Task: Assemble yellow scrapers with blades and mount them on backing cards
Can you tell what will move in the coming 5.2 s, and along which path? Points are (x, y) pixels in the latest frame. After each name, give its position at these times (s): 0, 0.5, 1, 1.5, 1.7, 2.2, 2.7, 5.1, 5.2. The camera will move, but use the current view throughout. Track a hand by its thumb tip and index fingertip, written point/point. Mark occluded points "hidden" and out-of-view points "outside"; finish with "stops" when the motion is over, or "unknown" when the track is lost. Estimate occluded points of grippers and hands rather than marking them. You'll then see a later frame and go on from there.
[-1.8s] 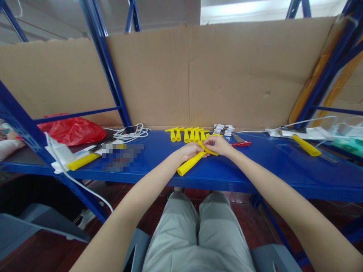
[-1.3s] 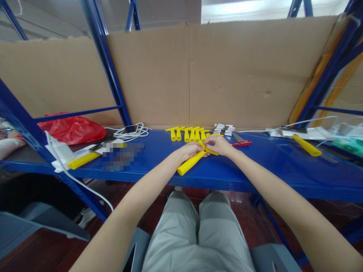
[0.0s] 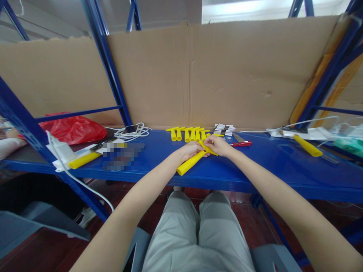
red-handled screwdriver: (239, 144) (239, 144) (239, 144) (239, 144) (239, 144) (239, 144) (239, 144) hidden (236, 132)
left hand: (206, 151)/(209, 148) (206, 151)/(210, 148) (207, 151)/(209, 149) (207, 151)/(209, 150) (207, 152)/(209, 150) (206, 151)/(210, 149) (207, 151)/(210, 149) (199, 145)/(201, 141) (200, 146)/(202, 142)

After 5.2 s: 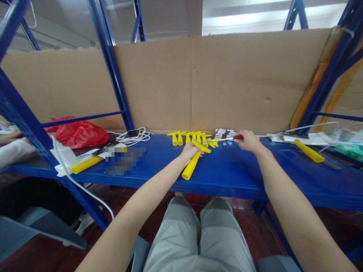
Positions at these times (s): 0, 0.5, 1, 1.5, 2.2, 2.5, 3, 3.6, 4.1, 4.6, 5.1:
yellow scraper: (193, 162) (193, 163) (193, 162) (194, 163) (193, 162) (190, 162) (186, 162) (183, 162) stops
red-handled screwdriver: (237, 138) (234, 139) (234, 138) (234, 139) (233, 139) (233, 139) (232, 140) (227, 149) (225, 147) stops
left hand: (201, 151)/(203, 147) (202, 151)/(203, 146) (203, 152)/(205, 147) (203, 152)/(204, 147) (202, 150)/(203, 144) (198, 148)/(197, 142) (193, 149)/(193, 142) (190, 147)/(190, 142) (187, 147)/(186, 141) stops
right hand: (235, 139)/(234, 138) (232, 140)/(231, 139) (232, 140)/(231, 139) (232, 141)/(231, 139) (232, 141)/(231, 140) (230, 141)/(229, 140) (228, 142)/(229, 142) (222, 154)/(227, 149) (221, 149)/(224, 151) (221, 147)/(222, 146) (223, 145)/(221, 142)

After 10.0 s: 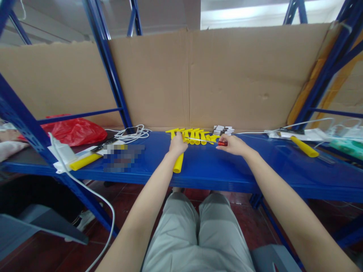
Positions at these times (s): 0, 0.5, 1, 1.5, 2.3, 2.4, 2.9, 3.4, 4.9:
yellow scraper: (179, 158) (179, 158) (179, 158) (179, 159) (179, 159) (179, 159) (179, 159) (180, 159) (188, 156)
red-handled screwdriver: (221, 144) (221, 143) (222, 141) (222, 143) (221, 142) (222, 141) (221, 142) (221, 144) (245, 145)
left hand: (184, 143)/(182, 137) (184, 143)/(182, 137) (184, 143)/(183, 138) (184, 143)/(183, 138) (184, 143)/(183, 138) (184, 143)/(183, 138) (184, 143)/(183, 138) (186, 142)/(185, 137) (194, 147)/(189, 143)
right hand: (217, 146)/(219, 144) (217, 145)/(219, 145) (218, 143)/(220, 143) (217, 144)/(219, 146) (218, 145)/(219, 142) (219, 145)/(220, 141) (218, 144)/(220, 143) (218, 146)/(220, 146) (246, 147)/(243, 144)

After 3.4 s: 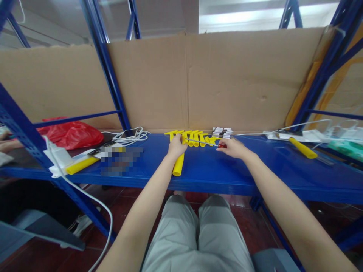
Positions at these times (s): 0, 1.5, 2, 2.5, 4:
yellow scraper: (179, 161) (187, 159) (188, 160) (192, 162) (192, 160)
red-handled screwdriver: (221, 146) (244, 147) (251, 148) stops
left hand: (185, 145)/(184, 139) (193, 149)/(189, 145) (192, 153)/(192, 144) (191, 148)/(191, 141) (190, 145)/(192, 140)
right hand: (218, 148)/(219, 148) (245, 148)/(243, 146) (234, 139)/(234, 137) unknown

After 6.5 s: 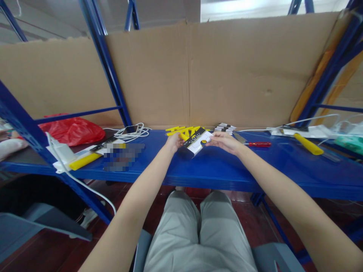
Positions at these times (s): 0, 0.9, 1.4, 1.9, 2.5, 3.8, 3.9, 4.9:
yellow scraper: (184, 137) (198, 144) (198, 142) (201, 144) (208, 147) (215, 148) stops
black and white backing card: (198, 141) (195, 138) (196, 137) (197, 136) (199, 136) (203, 133) stops
left hand: (180, 133)/(184, 132) (186, 131)/(189, 130) (175, 128)/(181, 128) (182, 131)/(183, 131) (189, 132)/(190, 133) (198, 136)/(199, 136) stops

